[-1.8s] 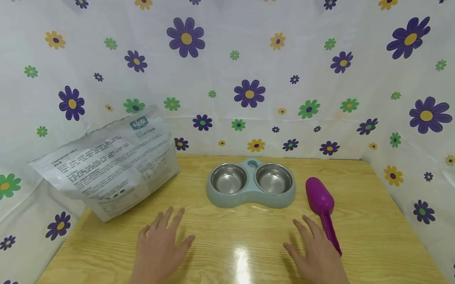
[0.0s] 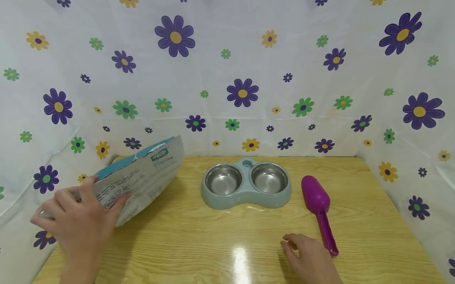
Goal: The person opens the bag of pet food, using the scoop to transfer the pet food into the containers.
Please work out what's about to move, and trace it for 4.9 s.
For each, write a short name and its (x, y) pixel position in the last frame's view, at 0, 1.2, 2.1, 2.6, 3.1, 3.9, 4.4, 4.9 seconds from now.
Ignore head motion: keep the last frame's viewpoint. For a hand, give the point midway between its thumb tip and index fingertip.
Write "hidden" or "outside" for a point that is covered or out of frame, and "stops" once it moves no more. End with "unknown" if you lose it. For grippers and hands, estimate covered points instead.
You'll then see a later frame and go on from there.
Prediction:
teal and white pet food bag: (132, 183) (143, 192) (140, 190) (138, 188) (141, 191) stops
left hand: (106, 185) (139, 210) (136, 217) (137, 220) (150, 231) (159, 220) (164, 221) (163, 219)
right hand: (270, 236) (203, 192) (181, 189) (177, 189) (179, 197) (178, 199) stops

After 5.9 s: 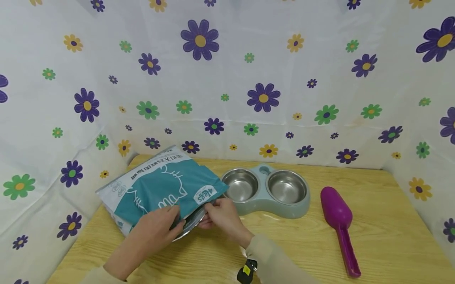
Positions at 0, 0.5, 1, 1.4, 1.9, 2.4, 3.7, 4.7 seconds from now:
left hand: (176, 218) (170, 214) (161, 201) (175, 198) (164, 193) (162, 185) (166, 188) (166, 197)
right hand: (198, 203) (205, 210) (205, 215) (206, 204) (207, 204) (208, 205) (320, 233) unknown

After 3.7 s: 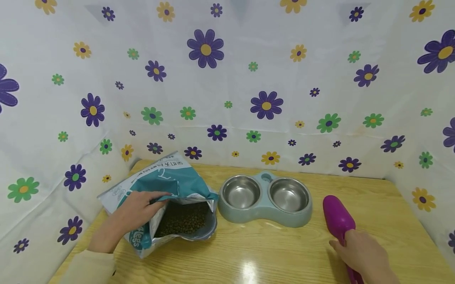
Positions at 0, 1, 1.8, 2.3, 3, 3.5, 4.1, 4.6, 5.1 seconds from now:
purple plastic scoop: (344, 230) hidden (314, 219) (242, 242) (221, 234) (214, 232) (210, 230) (214, 237) (216, 235)

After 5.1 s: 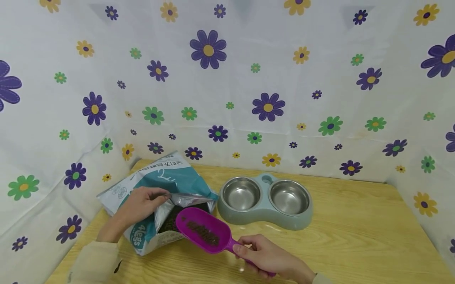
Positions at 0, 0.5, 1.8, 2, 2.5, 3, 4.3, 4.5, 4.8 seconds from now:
purple plastic scoop: (215, 237) (245, 216) (261, 191) (261, 191) (263, 191) (263, 187) (231, 234) (227, 237) (217, 234)
right hand: (228, 246) (255, 225) (262, 198) (261, 199) (263, 200) (264, 197) (243, 238) (236, 238) (224, 232)

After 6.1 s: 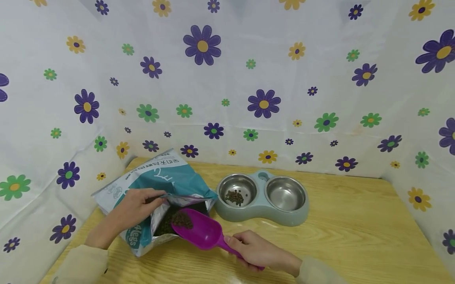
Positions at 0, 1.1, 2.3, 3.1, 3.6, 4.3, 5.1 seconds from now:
purple plastic scoop: (209, 235) (241, 219) (261, 196) (261, 188) (259, 189) (249, 221) (221, 236)
right hand: (221, 241) (253, 228) (268, 202) (260, 200) (260, 201) (260, 229) (230, 238)

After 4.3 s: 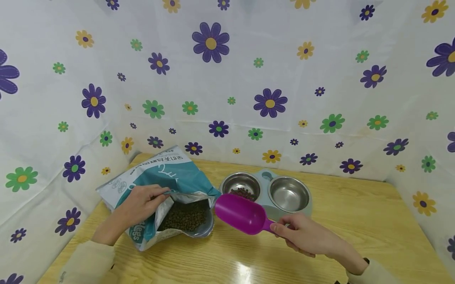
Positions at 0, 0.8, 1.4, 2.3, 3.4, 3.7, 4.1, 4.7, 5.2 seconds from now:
purple plastic scoop: (253, 219) (225, 234) (213, 229) (214, 233) (230, 226) (247, 211) (264, 195) (265, 187) (267, 185)
right hand: (264, 228) (234, 236) (220, 229) (223, 239) (244, 236) (258, 224) (268, 207) (270, 198) (267, 196)

